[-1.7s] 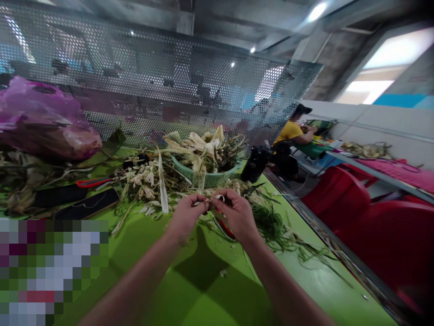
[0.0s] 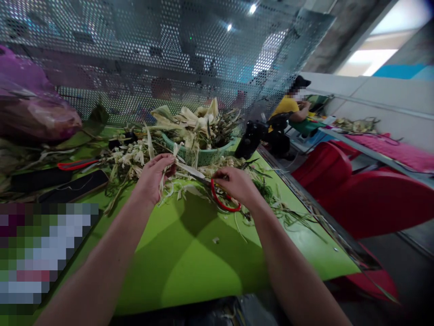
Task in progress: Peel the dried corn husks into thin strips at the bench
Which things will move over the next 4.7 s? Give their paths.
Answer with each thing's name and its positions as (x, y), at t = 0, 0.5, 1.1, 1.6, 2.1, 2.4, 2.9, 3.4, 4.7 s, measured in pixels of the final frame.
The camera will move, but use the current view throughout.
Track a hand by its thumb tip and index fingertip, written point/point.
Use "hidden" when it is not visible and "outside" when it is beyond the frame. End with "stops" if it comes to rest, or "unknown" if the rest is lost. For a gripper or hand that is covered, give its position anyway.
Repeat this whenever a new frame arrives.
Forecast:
pale corn husk strip: (172, 161) (171, 161) (195, 186) (203, 181) (206, 178) (203, 176) (187, 167) (185, 168) (195, 167)
red and yellow handled scissors: (214, 186) (211, 187) (205, 196) stops
left hand: (175, 158)/(172, 158) (174, 158)/(171, 158) (191, 174)/(188, 174) (200, 181)/(197, 183) (204, 183)/(201, 183) (200, 178)/(197, 178) (184, 166)/(182, 165) (185, 166)/(182, 166) (196, 170)/(193, 172)
right hand: (219, 181)/(215, 176) (219, 205)/(216, 207) (215, 186)/(220, 183) (215, 172)/(211, 169) (220, 168)/(214, 163) (214, 171)/(210, 168) (226, 178)/(227, 179) (214, 174)/(208, 157) (198, 170)/(200, 174)

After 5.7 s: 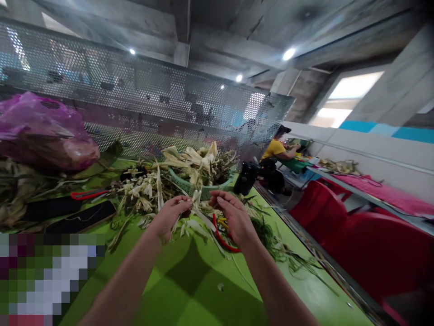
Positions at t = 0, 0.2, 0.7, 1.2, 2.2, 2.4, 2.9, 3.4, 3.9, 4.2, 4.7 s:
pale corn husk strip: (195, 203) (197, 203) (204, 206) (201, 208) (199, 213) (199, 215) (202, 209) (200, 212) (201, 209) (198, 213) (202, 207)
left hand: (195, 202)/(193, 203) (198, 205)/(195, 205) (205, 209)/(201, 210) (205, 210)/(199, 211) (198, 211)/(197, 212) (199, 217)/(200, 220) (202, 208)/(197, 208) (199, 218)/(201, 221) (201, 207)/(197, 206) (199, 212)/(200, 213) (202, 207)/(197, 207)

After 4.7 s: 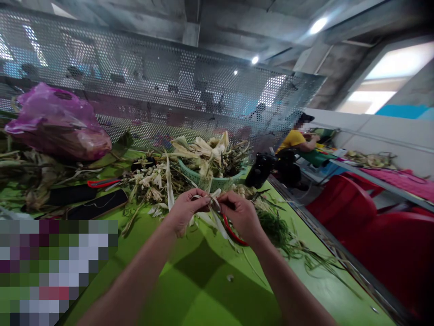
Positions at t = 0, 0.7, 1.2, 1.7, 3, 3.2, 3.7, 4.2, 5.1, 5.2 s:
left hand: (213, 199)/(207, 199) (207, 195)/(204, 195) (210, 198)/(207, 200) (210, 198)/(207, 200) (212, 201)/(208, 200) (209, 197)/(204, 197) (204, 200)/(206, 201) (212, 213)/(216, 202) (203, 195)/(206, 187) (201, 193)/(203, 185)
right hand: (218, 203)/(216, 205) (212, 208)/(211, 211) (215, 206)/(216, 206) (224, 201)/(223, 199) (216, 204)/(218, 206) (213, 202)/(215, 204) (213, 201)/(211, 201) (215, 200)/(215, 202) (221, 199)/(223, 199) unknown

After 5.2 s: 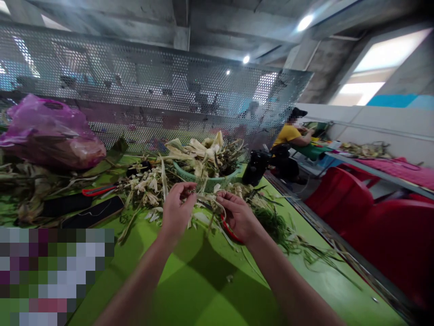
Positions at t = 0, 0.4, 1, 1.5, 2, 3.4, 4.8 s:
left hand: (195, 194)/(197, 187) (205, 198)/(208, 195) (211, 203)/(211, 201) (208, 202)/(204, 199) (211, 210)/(209, 208) (207, 208)/(202, 203) (201, 207)/(206, 202)

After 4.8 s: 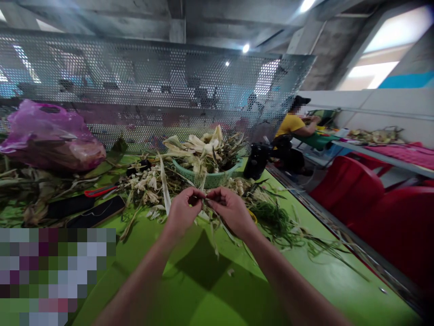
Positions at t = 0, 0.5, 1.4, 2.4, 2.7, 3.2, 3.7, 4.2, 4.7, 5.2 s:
pale corn husk strip: (205, 203) (208, 205) (208, 203) (207, 202) (207, 196) (205, 194) (205, 195) (205, 199) stops
left hand: (200, 203)/(205, 198) (201, 204)/(208, 200) (200, 201)/(208, 200) (202, 200)/(206, 198) (203, 196)/(201, 195) (200, 192)/(196, 195) (198, 192)/(195, 193) (202, 198)/(198, 196) (208, 204)/(205, 201) (204, 202)/(204, 201)
right hand: (208, 201)/(208, 198) (209, 203)/(208, 203) (212, 200)/(207, 198) (211, 199)/(208, 198) (213, 198)/(213, 201) (216, 197)/(217, 201) (214, 198)/(218, 202) (210, 200)/(212, 201) (209, 200)/(210, 202) (212, 198)/(208, 195)

